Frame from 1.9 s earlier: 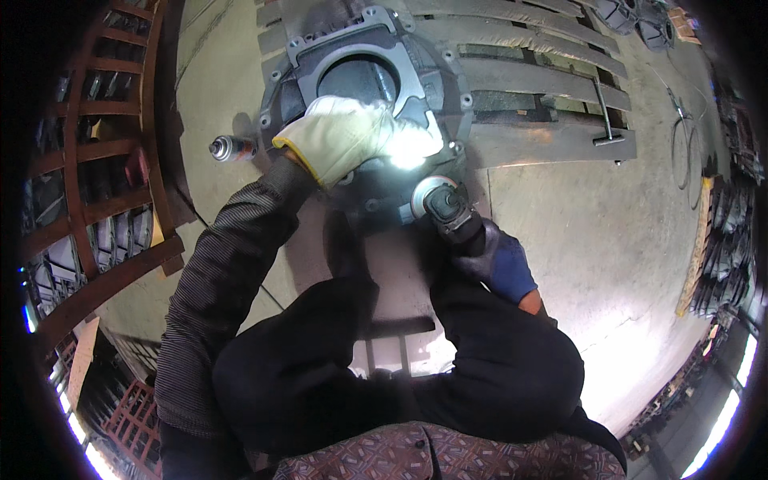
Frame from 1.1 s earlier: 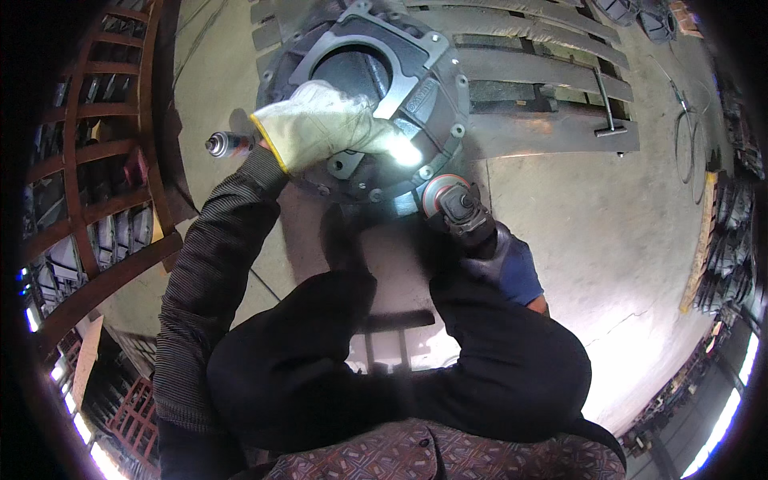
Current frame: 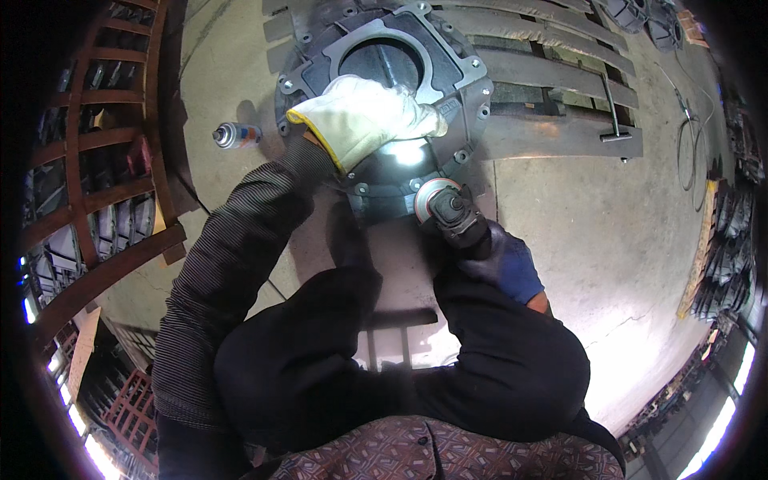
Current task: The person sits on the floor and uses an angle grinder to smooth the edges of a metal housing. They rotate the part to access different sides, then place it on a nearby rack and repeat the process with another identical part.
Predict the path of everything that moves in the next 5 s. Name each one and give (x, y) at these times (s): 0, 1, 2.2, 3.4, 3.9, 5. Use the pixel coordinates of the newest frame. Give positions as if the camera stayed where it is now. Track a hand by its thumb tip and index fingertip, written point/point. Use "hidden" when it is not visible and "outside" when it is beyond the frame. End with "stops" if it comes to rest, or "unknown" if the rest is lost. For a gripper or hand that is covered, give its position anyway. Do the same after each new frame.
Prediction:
gray cast metal bell housing: (384, 106) (381, 97) (380, 98) (385, 109) (388, 107) (352, 124)
angle grinder: (456, 216) (471, 217) (568, 238) (555, 241) stops
left hand: (394, 125)/(392, 98) (377, 130)/(384, 107) (320, 127)/(308, 88) (262, 145)/(268, 136) (261, 149)/(265, 137) (256, 174)/(246, 140)
right hand: (458, 262)/(474, 219) (459, 263)/(480, 224) (552, 255)/(572, 246) (437, 181)/(470, 138) (454, 177)/(472, 138) (552, 146)/(546, 116)

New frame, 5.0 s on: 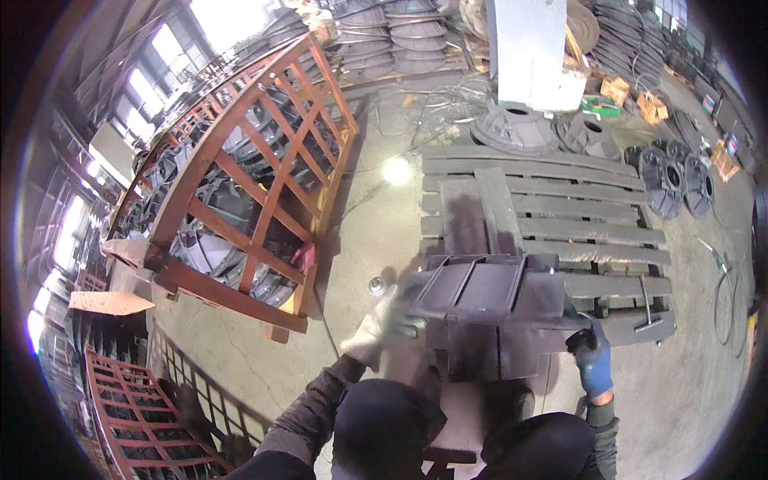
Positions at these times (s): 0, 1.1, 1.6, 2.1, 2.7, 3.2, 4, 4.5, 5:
gray cast metal bell housing: (490, 310) (485, 309) (499, 306) (516, 279) (522, 281) (602, 326) (659, 236) (649, 238) (637, 235)
metal T-handle tool: (647, 307) (647, 307) (647, 307) (647, 307) (647, 307) (647, 307) (647, 307) (655, 319) (642, 289)
left hand: (403, 319)/(401, 296) (447, 253)/(454, 250) (409, 283)/(428, 273) (447, 283)/(446, 279) (453, 276)/(449, 273) (506, 354)/(515, 341) (619, 280)/(615, 279) (592, 262)/(595, 261) (605, 278)/(600, 271)
right hand: (579, 335)/(579, 317) (543, 355)/(563, 340) (561, 288)/(566, 277) (565, 327)/(579, 315) (553, 345)/(568, 334) (633, 354)/(634, 344) (639, 334)/(641, 336) (647, 332)/(645, 337) (647, 335)/(643, 320)

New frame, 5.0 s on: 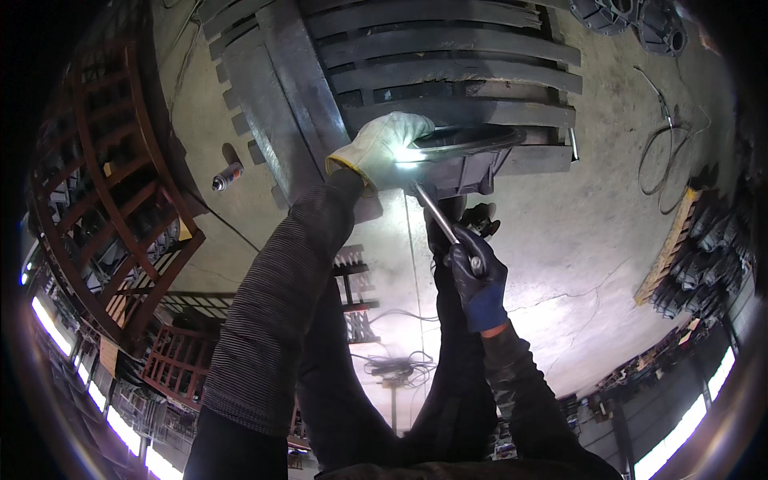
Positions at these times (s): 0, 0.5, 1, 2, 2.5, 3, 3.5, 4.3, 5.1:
gray cast metal bell housing: (442, 158) (448, 173) (441, 173) (445, 150) (443, 160) (444, 158) (439, 163) (436, 180) (435, 177)
metal T-handle tool: (442, 223) (413, 249) (429, 267) (420, 239) (416, 230) (487, 252) (505, 220) (493, 241) (495, 251)
left hand: (426, 152)/(428, 132) (419, 178)/(426, 167) (424, 174)/(425, 168) (473, 195)/(483, 159) (428, 195)/(405, 185) (430, 182)/(432, 167) (418, 192)/(415, 178) (445, 221)/(430, 201) (448, 216)/(432, 209)
right hand: (452, 260)/(459, 233) (436, 264)/(427, 240) (452, 300)/(444, 286) (403, 261)/(404, 258) (403, 254)/(404, 254) (467, 292)/(465, 268) (498, 257)/(490, 241) (500, 269)/(489, 256) (494, 274)/(490, 266)

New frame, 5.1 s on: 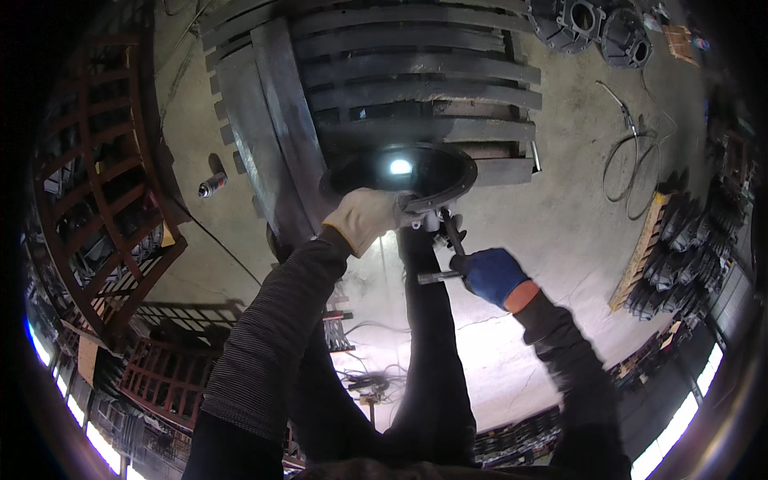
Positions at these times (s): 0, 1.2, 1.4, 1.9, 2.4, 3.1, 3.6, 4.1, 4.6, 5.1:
gray cast metal bell housing: (401, 182) (422, 170) (432, 165) (406, 180) (378, 303) (131, 456) (84, 404) (68, 374) (79, 339) (87, 325)
metal T-handle tool: (455, 244) (514, 179) (501, 150) stops
left hand: (412, 215)/(399, 211) (393, 223)/(382, 214) (398, 219)/(384, 215) (399, 215)/(391, 212) (342, 335)/(346, 325) outside/(162, 468) (96, 419)/(102, 404) (80, 355)/(77, 345) (75, 321)/(79, 316) (95, 313)/(99, 309)
right hand: (457, 271)/(454, 264) (517, 193)/(510, 188) (501, 165)/(495, 162) (454, 214)/(442, 208) (430, 261)/(422, 242) (155, 435)/(125, 419) (74, 369)/(81, 375) (83, 384)/(74, 369) (91, 310)/(94, 301) (94, 290)/(95, 277)

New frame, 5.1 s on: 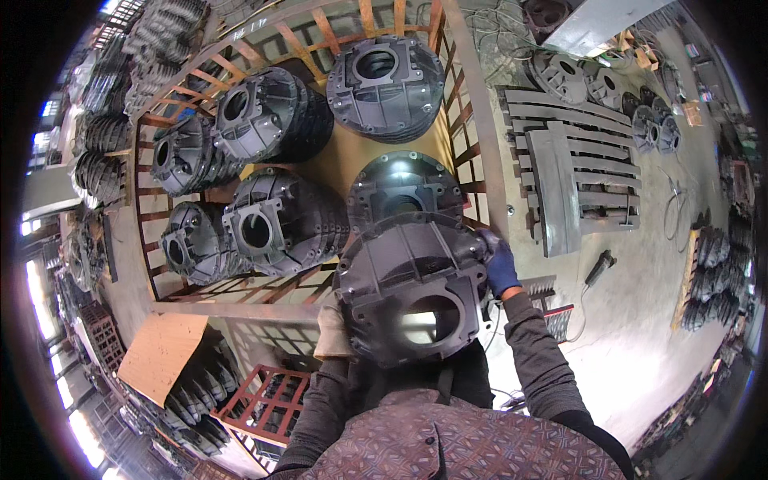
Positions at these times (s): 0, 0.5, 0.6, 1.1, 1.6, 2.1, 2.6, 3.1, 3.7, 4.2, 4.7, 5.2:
gray cast metal bell housing: (410, 288) (389, 237) (387, 222) (407, 217) (408, 213) (408, 212) (408, 212) (408, 210) (429, 221) (429, 221) hidden hidden
left hand: (346, 295)/(350, 293) (309, 228)/(321, 228) (303, 214)/(317, 213) (345, 203)/(358, 203) (353, 205)/(362, 202) (348, 204)/(354, 200) (352, 213)/(352, 207) (346, 208)/(345, 205) (403, 255)/(432, 226) (694, 359)/(684, 349) (734, 300)/(721, 301) (732, 276)/(729, 281)
right hand: (479, 240)/(480, 230) (462, 195)/(462, 187) (454, 173)/(454, 168) (463, 175)/(464, 175) (457, 169)/(462, 171) (460, 171)/(465, 171) (469, 186)/(466, 190) (471, 197)/(475, 199) (462, 336)/(465, 324) (543, 379)/(544, 374) (571, 368)/(568, 364) (587, 358)/(582, 357)

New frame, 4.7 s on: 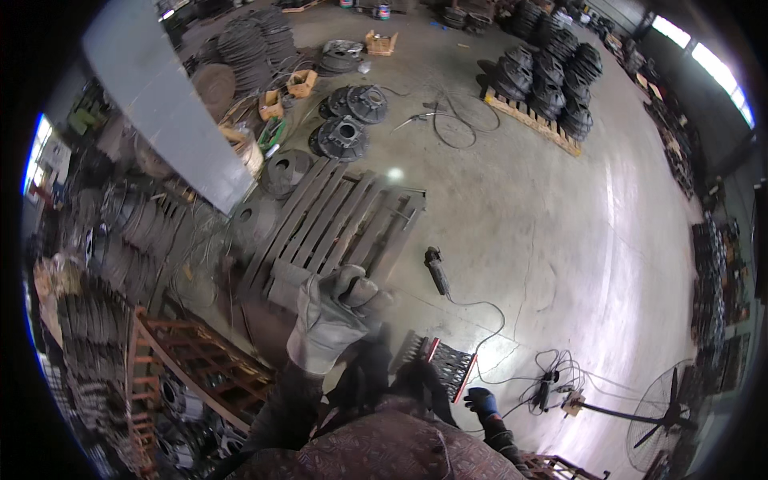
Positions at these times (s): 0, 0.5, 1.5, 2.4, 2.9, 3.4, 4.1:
long-nozzle air blow gun with hose: (419, 116) (419, 116) (419, 116) (417, 127) (410, 96) (406, 71) (387, 79)
left hand: (319, 288)/(350, 289) (422, 149)/(435, 154) (410, 144)/(404, 146) (429, 130)/(433, 132) (434, 106)/(428, 112) (444, 86)/(448, 90) (410, 121)/(411, 123)
right hand: (471, 393)/(467, 391) (495, 352)/(491, 355) (513, 171)/(512, 176) (429, 131)/(426, 129) (425, 106)/(422, 106) (414, 80)/(412, 83) (389, 87)/(392, 89)

